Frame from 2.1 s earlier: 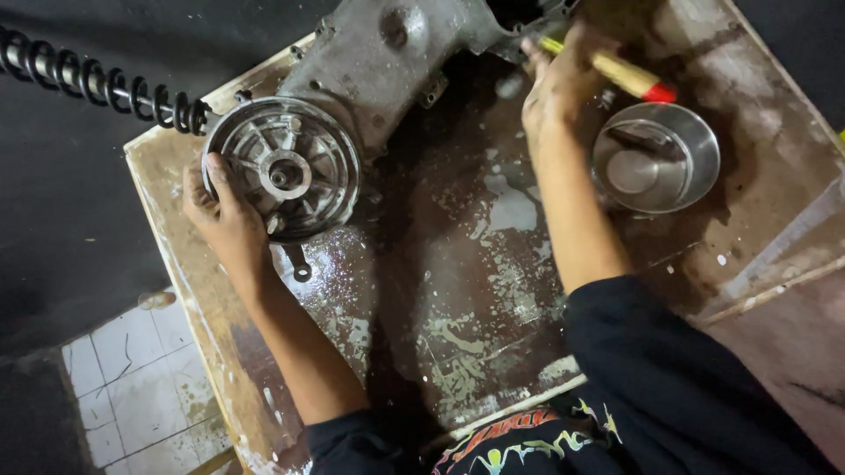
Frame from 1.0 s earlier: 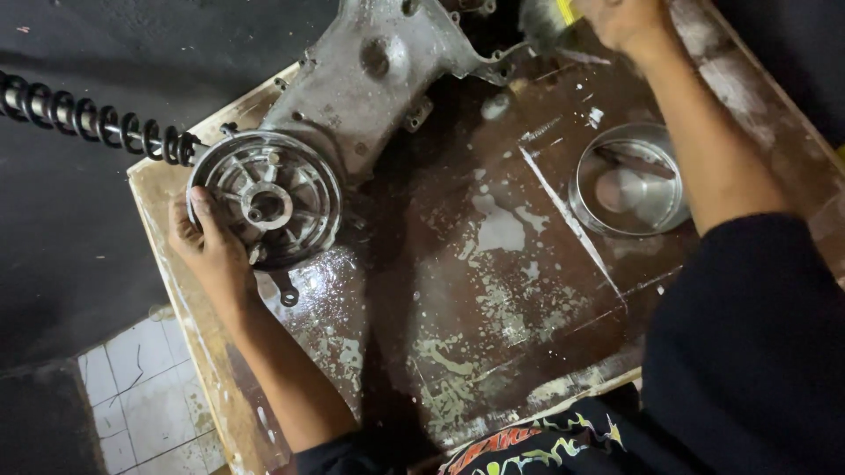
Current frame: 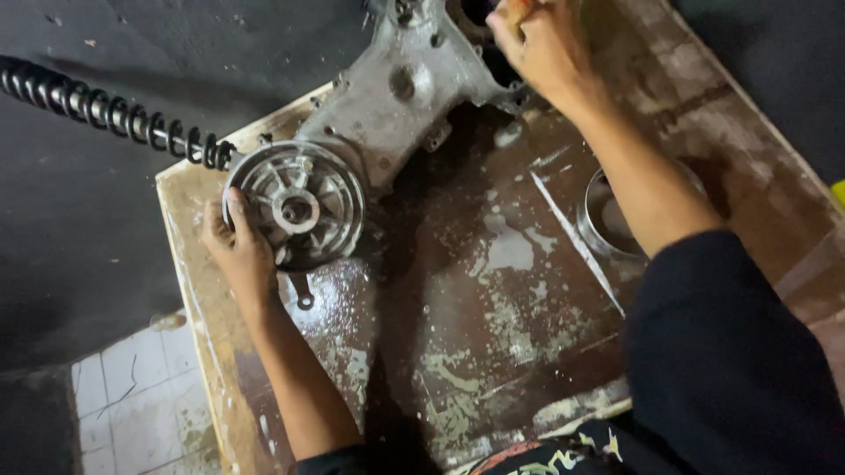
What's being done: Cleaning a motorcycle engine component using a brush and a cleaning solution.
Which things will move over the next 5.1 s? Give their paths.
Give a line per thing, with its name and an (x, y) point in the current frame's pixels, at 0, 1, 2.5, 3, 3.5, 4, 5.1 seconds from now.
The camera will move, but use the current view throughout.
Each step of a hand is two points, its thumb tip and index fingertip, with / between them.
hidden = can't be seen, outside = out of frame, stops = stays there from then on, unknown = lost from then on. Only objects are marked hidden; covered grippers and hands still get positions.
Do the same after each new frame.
yellow paintbrush with red tip: (553, 41) outside hidden hidden outside outside outside

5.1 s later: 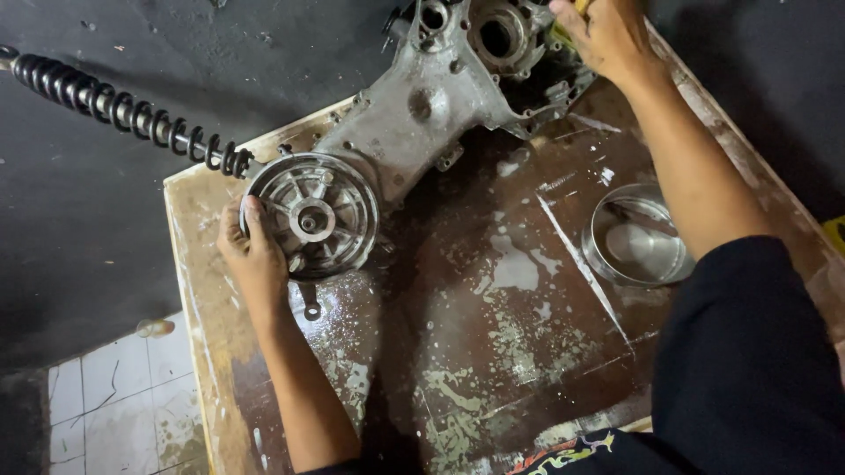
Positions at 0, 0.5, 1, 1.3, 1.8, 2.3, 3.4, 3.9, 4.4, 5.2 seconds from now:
yellow paintbrush with red tip: (568, 20) (580, 24) (585, 32) (582, 27) (604, 54) (607, 43) (564, 50) (580, 51) (573, 66) (551, 70)
right hand: (566, 8)/(577, 26) (569, 41)/(579, 31) (567, 39)/(574, 27) (569, 39)/(574, 28) (597, 49)/(607, 52) (596, 48)/(601, 58) (547, 65)/(554, 60) (561, 71)/(568, 64) (553, 75)/(562, 73) (532, 94)/(528, 91)

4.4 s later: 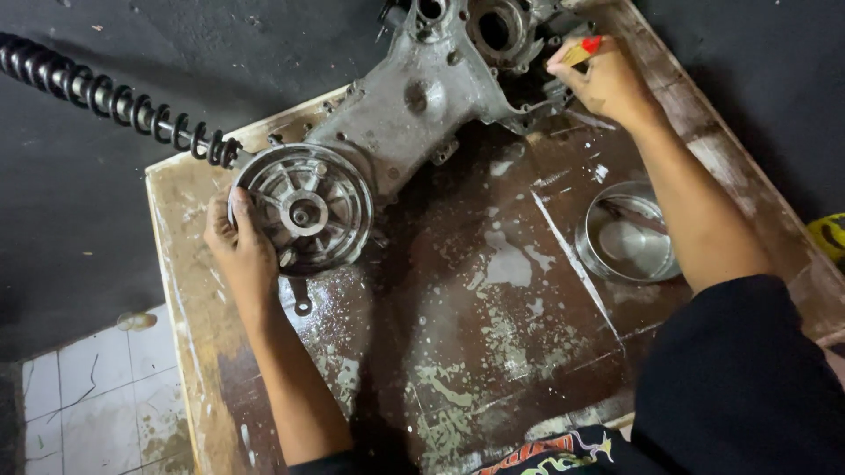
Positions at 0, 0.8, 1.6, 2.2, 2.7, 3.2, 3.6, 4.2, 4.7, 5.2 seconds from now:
yellow paintbrush with red tip: (570, 58) (549, 61) (543, 77) (533, 86) (443, 101) (480, 107) (527, 93) (560, 65) (544, 73) (546, 54)
right hand: (551, 67)/(559, 65) (530, 85)/(526, 82) (525, 101)/(519, 97) (519, 102)/(521, 94) (435, 107)/(428, 102) (439, 118)/(433, 114) (511, 84)/(511, 72) (536, 91)/(530, 76) (528, 90)/(523, 83) (529, 82)/(533, 78)

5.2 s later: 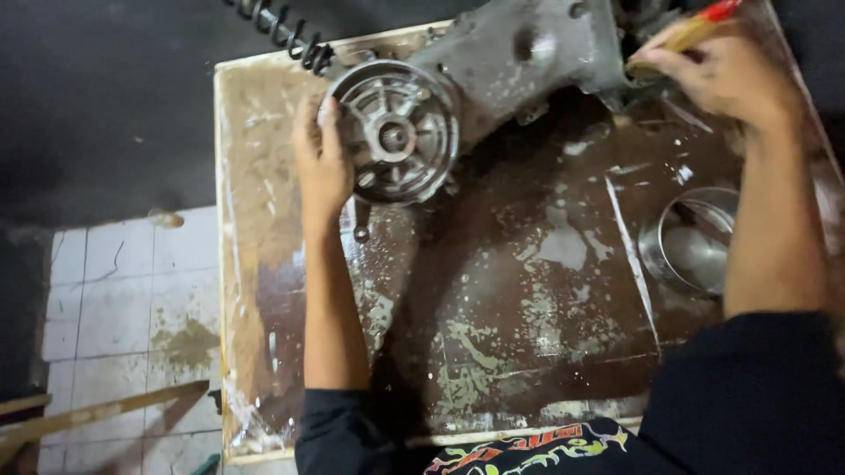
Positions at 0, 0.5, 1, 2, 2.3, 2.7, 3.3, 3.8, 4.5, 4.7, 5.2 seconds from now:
yellow paintbrush with red tip: (676, 40) (511, 90) (497, 112) (487, 137) (440, 199) (468, 188) (451, 203) (438, 205) (421, 252) (432, 245) (476, 241)
left hand: (330, 104)/(339, 94) (328, 100)/(337, 88) (328, 103)/(338, 96) (328, 102)/(340, 94) (328, 108)/(340, 100) (330, 114)/(337, 102) (322, 142)/(339, 114) (360, 220)/(365, 222) (378, 230)/(378, 226) (379, 234)/(378, 226) (360, 228)/(367, 233)
right hand: (647, 65)/(649, 63) (475, 92)/(473, 92) (457, 102)/(447, 107) (452, 129)/(443, 141) (403, 176)/(401, 174) (428, 197)/(423, 180) (412, 208)/(412, 200) (405, 201)/(395, 194) (392, 232)/(384, 216) (389, 214)/(382, 205) (435, 219)/(432, 212)

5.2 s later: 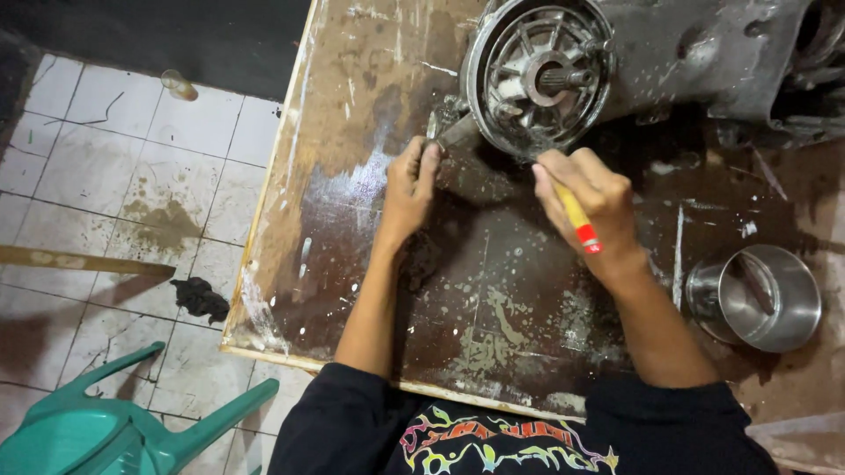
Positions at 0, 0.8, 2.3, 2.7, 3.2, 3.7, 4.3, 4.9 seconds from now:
yellow paintbrush with red tip: (568, 203) (552, 160) (464, 204) (491, 180) (510, 158) (542, 139) (561, 120) (548, 129)
small metal brake lever arm: (453, 135) (430, 52) (442, 124) (436, 99) (433, 93) (428, 67) (436, 91) hidden
left hand: (437, 149)/(438, 158) (427, 29)/(437, 47) (432, 153)/(435, 141) (415, 112)/(417, 128) (421, 97)/(422, 100) (418, 58)/(418, 60) (421, 92)/(418, 95) (503, 150)/(501, 122)
right hand: (534, 165)/(535, 157) (515, 112)/(517, 100) (449, 165)/(443, 145) (481, 166)/(488, 155) (483, 121)/(485, 109) (514, 98)/(515, 93) (524, 89)/(529, 78) (514, 97)/(518, 87)

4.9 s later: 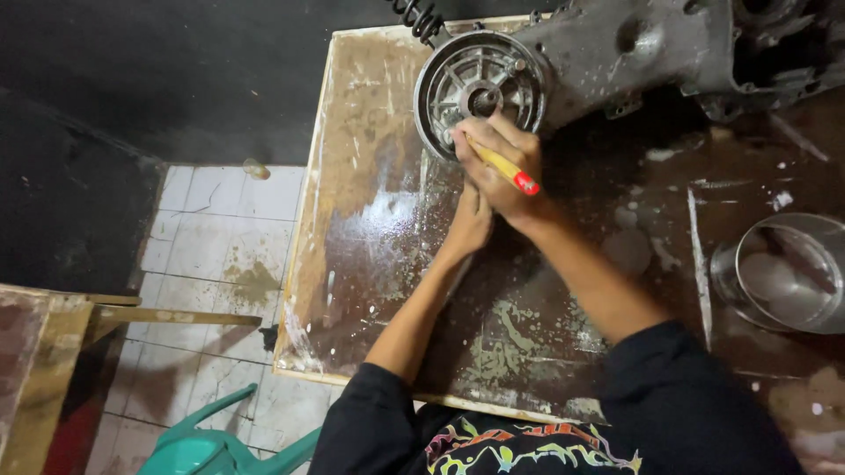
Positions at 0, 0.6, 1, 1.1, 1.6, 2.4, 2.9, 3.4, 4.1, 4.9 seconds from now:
yellow paintbrush with red tip: (491, 158) (467, 202) (428, 198) (451, 196) (435, 203) (501, 208) (518, 199) (498, 206) (480, 146) (422, 143)
small metal brake lever arm: hidden hidden hidden hidden hidden (451, 184) (407, 167) (401, 170) (406, 172) hidden
left hand: (484, 181)/(481, 157) (495, 197)/(495, 183) (484, 193)/(488, 171) (481, 190)/(484, 169) (467, 199)/(476, 190) (457, 192)/(466, 189) (397, 183)/(403, 194) (386, 183)/(391, 173) (395, 185)/(401, 197) (484, 192)/(490, 180)
right hand: (454, 139)/(457, 130) (441, 178)/(437, 170) (401, 178)/(402, 164) (423, 174)/(429, 165) (417, 179)/(430, 168) (468, 188)/(482, 178) (480, 182)/(501, 171) (461, 187)/(485, 177) (442, 132)/(446, 122) (425, 136)/(424, 122)

